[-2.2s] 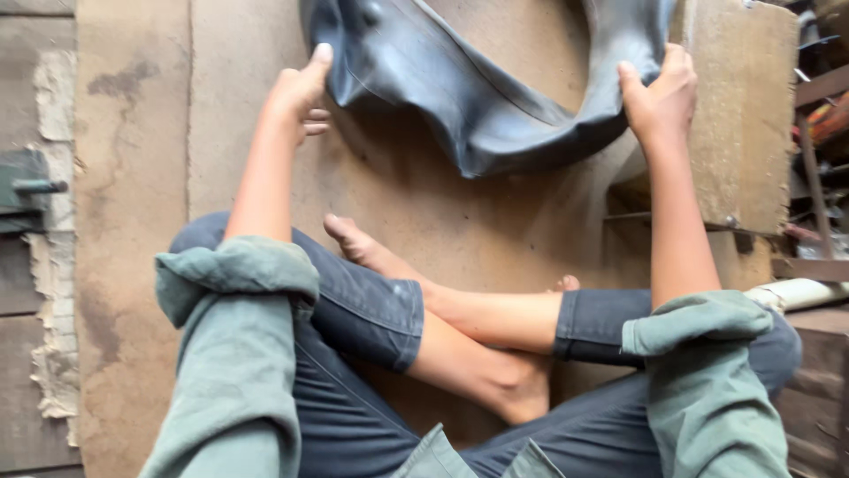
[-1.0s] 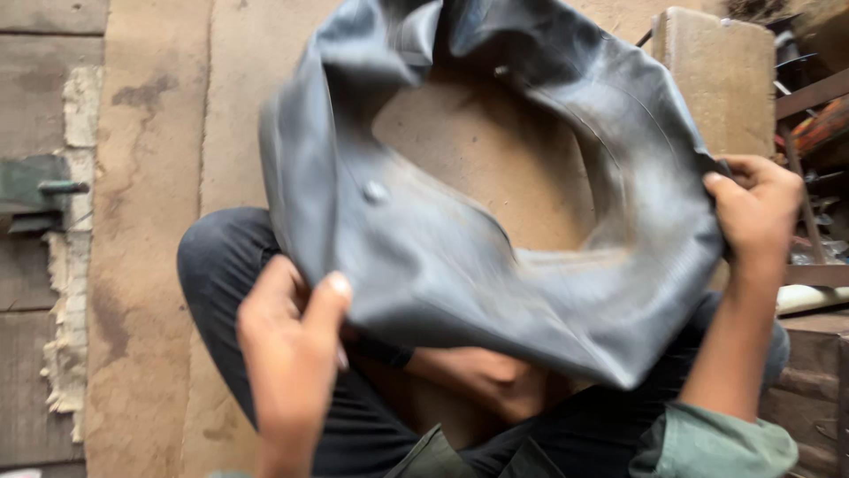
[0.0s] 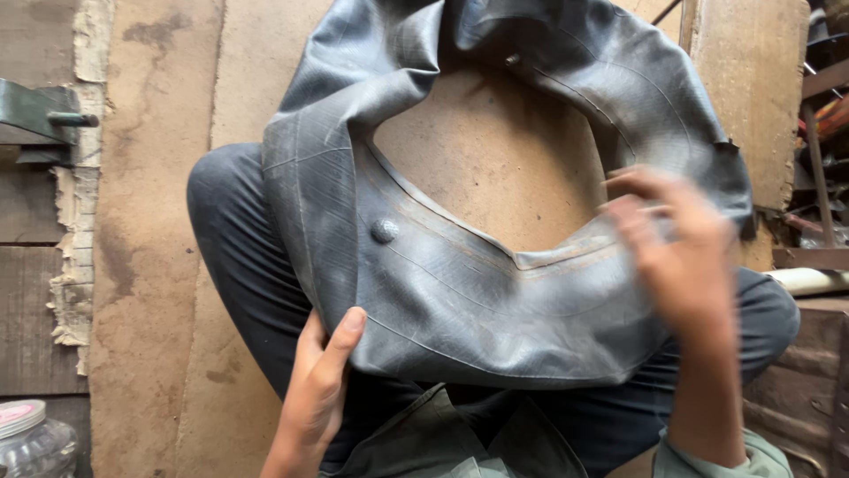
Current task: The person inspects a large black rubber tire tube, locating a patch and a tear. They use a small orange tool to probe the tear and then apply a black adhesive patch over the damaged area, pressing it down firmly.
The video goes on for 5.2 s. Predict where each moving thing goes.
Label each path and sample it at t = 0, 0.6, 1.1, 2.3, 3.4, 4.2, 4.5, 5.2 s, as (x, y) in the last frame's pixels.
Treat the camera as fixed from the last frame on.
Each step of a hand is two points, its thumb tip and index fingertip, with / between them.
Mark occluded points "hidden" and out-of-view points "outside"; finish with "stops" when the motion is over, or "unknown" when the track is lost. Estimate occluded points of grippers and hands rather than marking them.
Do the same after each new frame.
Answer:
black rubber inner tube: (444, 266) (437, 261) (422, 236) (428, 258) (440, 272) (436, 272) (438, 272) (432, 258)
left hand: (349, 313)/(352, 282) (339, 320)/(353, 299) (355, 284)/(331, 271) (456, 345)/(452, 325) (462, 368)/(442, 363) (459, 372)/(434, 367) (460, 371)/(441, 361) (474, 336)/(460, 319)
right hand: (615, 207)/(623, 182) (492, 259)/(496, 276) (505, 256)/(497, 271) (515, 340)/(481, 317) (500, 355)/(526, 349) (482, 346)/(498, 339) (483, 358)/(477, 319) (504, 337)/(504, 327)

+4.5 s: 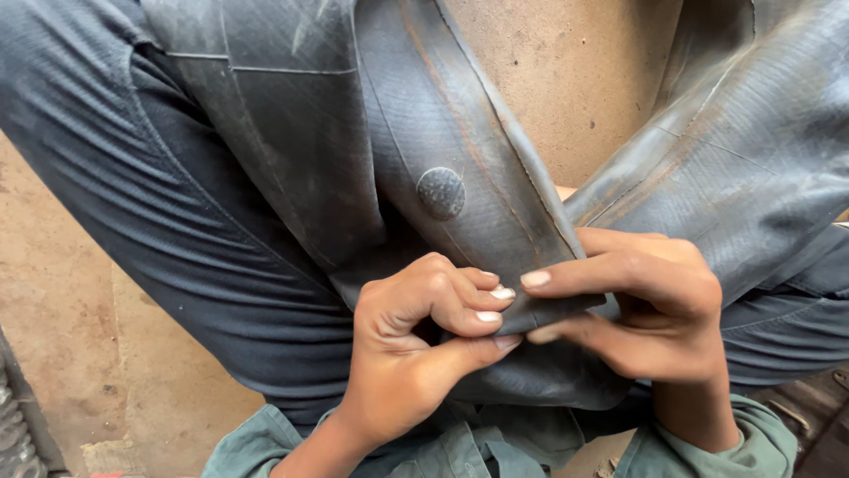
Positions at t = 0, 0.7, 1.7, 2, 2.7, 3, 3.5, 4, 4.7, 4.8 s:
black rubber inner tube: (484, 193) (483, 173) (476, 178) (462, 186) (472, 187) (486, 193) (521, 195) (536, 149) (468, 126) (462, 124)
left hand: (503, 342)/(481, 333) (550, 324)/(541, 308) (474, 283)/(381, 235) (357, 209)/(180, 166) (303, 179)/(169, 127) outside outside outside outside outside
right hand: (542, 333)/(544, 282) (588, 318)/(580, 293) (599, 275)/(567, 263) (532, 245)/(535, 162) (538, 223)/(514, 187) (542, 220)/(519, 189) (606, 241)/(562, 202) (665, 240)/(612, 199) (569, 226)/(539, 176) (568, 223)/(536, 173)

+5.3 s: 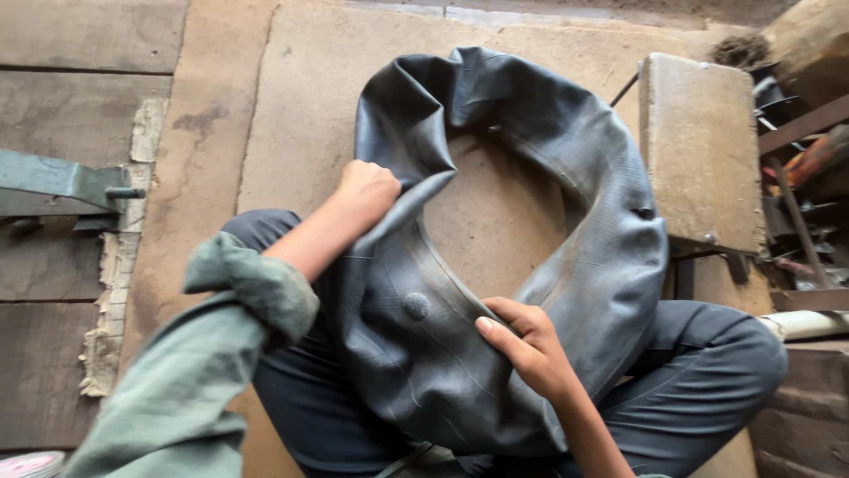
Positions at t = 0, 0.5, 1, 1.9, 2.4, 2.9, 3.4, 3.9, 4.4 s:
black rubber inner tube: (440, 299) (450, 283) (437, 304) (437, 297) (429, 309) (432, 316) (437, 317) stops
left hand: (383, 190)/(381, 194) (302, 106)/(305, 121) (380, 150)/(288, 126) (344, 150)/(330, 163) (364, 174)/(312, 172) (354, 178)/(316, 181) (354, 179)/(316, 183) (341, 205)/(318, 194) (471, 391)/(443, 359)
right hand: (483, 325)/(466, 315) (503, 313)/(483, 297) (475, 331)/(462, 317) (491, 308)/(469, 303) (506, 243)/(501, 242) (422, 187)/(414, 163) (434, 182)/(428, 173) (469, 237)/(470, 224) (517, 350)/(523, 341)

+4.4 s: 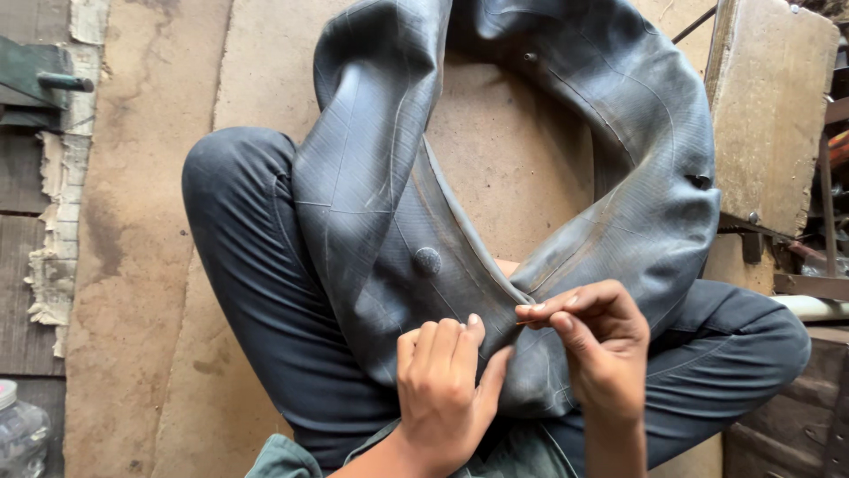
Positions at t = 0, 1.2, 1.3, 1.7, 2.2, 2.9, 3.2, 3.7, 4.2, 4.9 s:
thin orange stick: (533, 323) (527, 343) (527, 342) (515, 352) (514, 340) (509, 321) (514, 331) (495, 322) (507, 329) (523, 338)
left hand: (508, 353)/(480, 317) (488, 343)/(475, 354) (487, 343)/(475, 354) (483, 343)/(472, 355) (484, 345)/(476, 350) (482, 344)/(466, 317) (477, 351)/(457, 316) (485, 327)/(479, 321) (482, 331)/(476, 333) (476, 326)/(471, 340)
right hand: (562, 314)/(570, 305) (517, 340)/(527, 335) (515, 338)/(522, 331) (501, 336)/(510, 332) (497, 326)/(505, 323) (492, 323)/(497, 318) (500, 333)/(501, 326) (506, 332)/(509, 317) (563, 332)/(558, 327) (525, 340)/(534, 334)

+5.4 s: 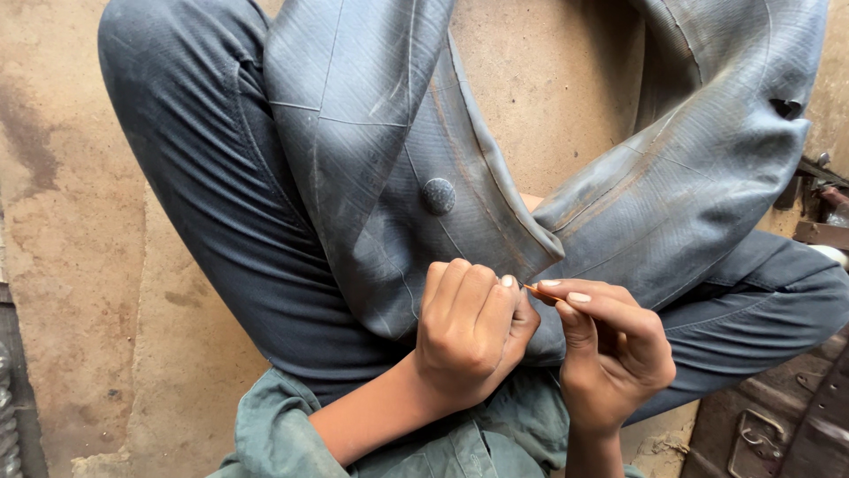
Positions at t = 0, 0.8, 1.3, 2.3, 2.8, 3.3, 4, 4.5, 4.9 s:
black rubber inner tube: (475, 199) (483, 198) (475, 201) (532, 215) (527, 217) (523, 229) outside outside (465, 84)
thin orange stick: (541, 293) (537, 304) (533, 312) stops
left hand: (516, 284)/(508, 301) (528, 293)/(517, 300) (464, 287)/(423, 266) (408, 195)/(341, 148) (415, 159)/(390, 117) (345, 140)/(348, 160) outside (308, 95)/(300, 33) (328, 202)/(301, 175)
right hand: (563, 298)/(584, 295) (546, 293)/(566, 299) (626, 312)/(620, 251) (571, 266)/(542, 214) (571, 275)/(542, 217) (563, 283)/(536, 228) outside outside (492, 146)/(464, 131)

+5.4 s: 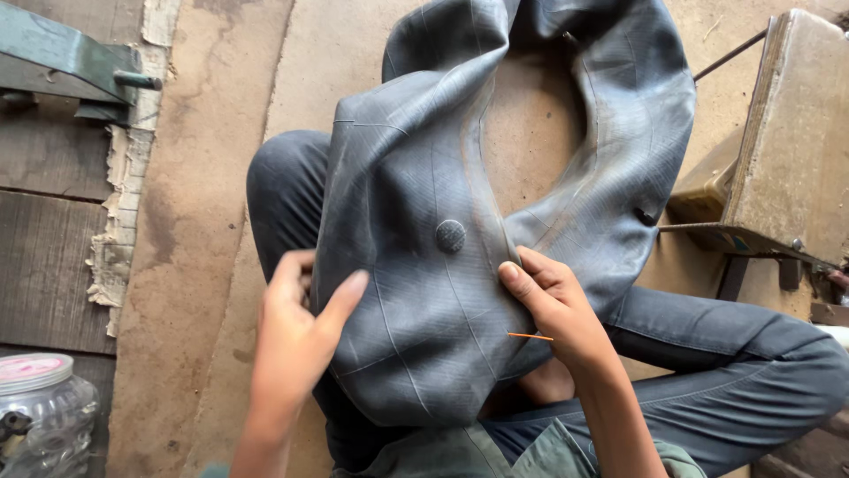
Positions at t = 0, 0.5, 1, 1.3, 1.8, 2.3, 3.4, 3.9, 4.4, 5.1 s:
black rubber inner tube: (475, 223) (475, 249) (448, 228) (441, 232) (433, 232) (440, 235) (489, 258) (536, 185) (699, 41) (498, 168)
left hand: (364, 272)/(347, 264) (351, 238)/(370, 231) (345, 252)/(361, 234) (346, 254)/(360, 232) (355, 254)/(367, 233) (358, 257)/(368, 234) (397, 265)/(388, 211) outside outside (437, 256)/(450, 237)
right hand: (505, 271)/(482, 266) (510, 297)/(489, 293) (446, 293)/(439, 245) (450, 280)/(444, 259) (446, 294)/(440, 259) (457, 282)/(447, 260) (477, 192)/(468, 169) (591, 27)/outside (596, 121)/(590, 111) (577, 201)/(556, 201)

